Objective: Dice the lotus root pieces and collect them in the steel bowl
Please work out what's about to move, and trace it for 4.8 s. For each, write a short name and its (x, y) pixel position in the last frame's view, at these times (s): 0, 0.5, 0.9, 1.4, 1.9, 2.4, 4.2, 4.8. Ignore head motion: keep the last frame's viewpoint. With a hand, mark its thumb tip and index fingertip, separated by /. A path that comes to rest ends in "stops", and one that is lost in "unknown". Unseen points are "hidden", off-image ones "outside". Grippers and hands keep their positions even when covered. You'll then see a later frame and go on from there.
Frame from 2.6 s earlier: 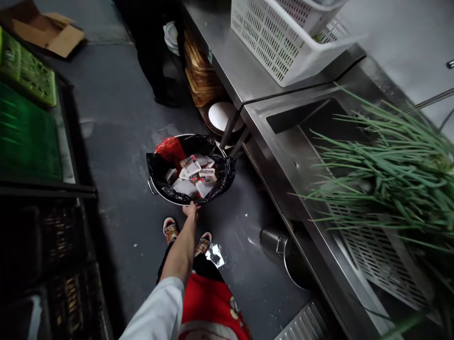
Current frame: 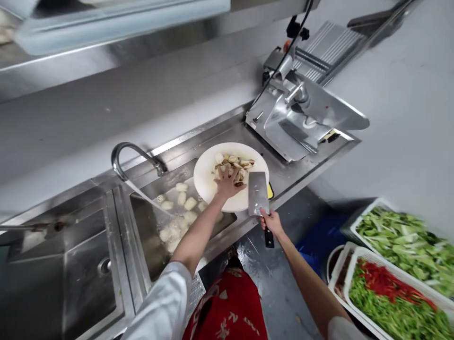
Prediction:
cleaver with black handle: (260, 202) (252, 204) (252, 192) outside outside (258, 172) (217, 204) outside
handful of lotus root scraps: (236, 175) (244, 182) (253, 176) outside hidden hidden hidden hidden
handful of lotus root scraps: (241, 163) (241, 163) (241, 163) (241, 163) (241, 163) (241, 163) (214, 193) outside
left hand: (247, 186)/(239, 169) (250, 184)/(249, 176) (255, 190)/(252, 177) outside outside (161, 250)/(163, 243) (221, 203)/(211, 190) outside
right hand: (260, 209)/(263, 214) (245, 204)/(250, 210) (247, 214)/(252, 222) outside outside (268, 188)/(270, 186) (221, 227)/(228, 233) outside

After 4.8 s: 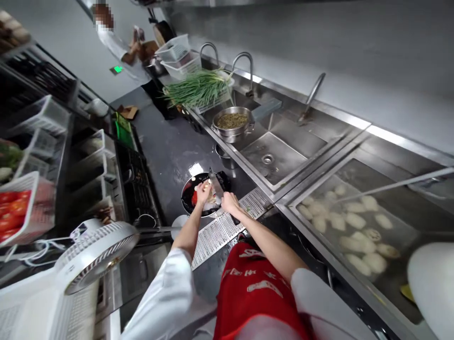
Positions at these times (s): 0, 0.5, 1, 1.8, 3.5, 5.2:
cleaver with black handle: (217, 186) (368, 257) outside outside outside outside
left hand: (209, 185)/(206, 183) (221, 212)/(221, 215) (450, 274)/outside outside unknown
right hand: (222, 198)/(223, 201) (353, 267)/(357, 283) outside outside outside outside

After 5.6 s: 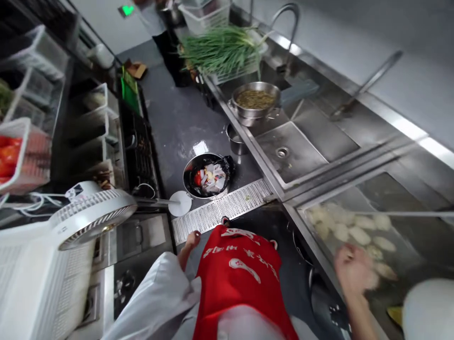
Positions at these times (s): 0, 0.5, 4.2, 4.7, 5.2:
steel trash bin with black liner: (208, 176) (207, 172) (262, 188) stops
left hand: (206, 233)/(204, 233) (188, 184)/(190, 185) (230, 185)/(231, 186) unknown
right hand: (349, 249)/(348, 242) (224, 169)/(225, 171) (278, 222)/(277, 219) outside outside

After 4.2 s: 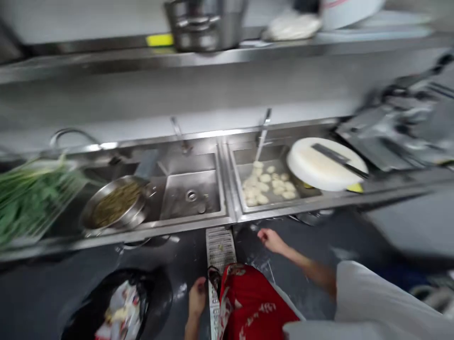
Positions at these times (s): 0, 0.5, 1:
cleaver with black handle: (335, 159) (385, 147) (351, 142)
right hand: (263, 243)/(260, 243) (373, 174)/(374, 172) (347, 175)/(345, 174)

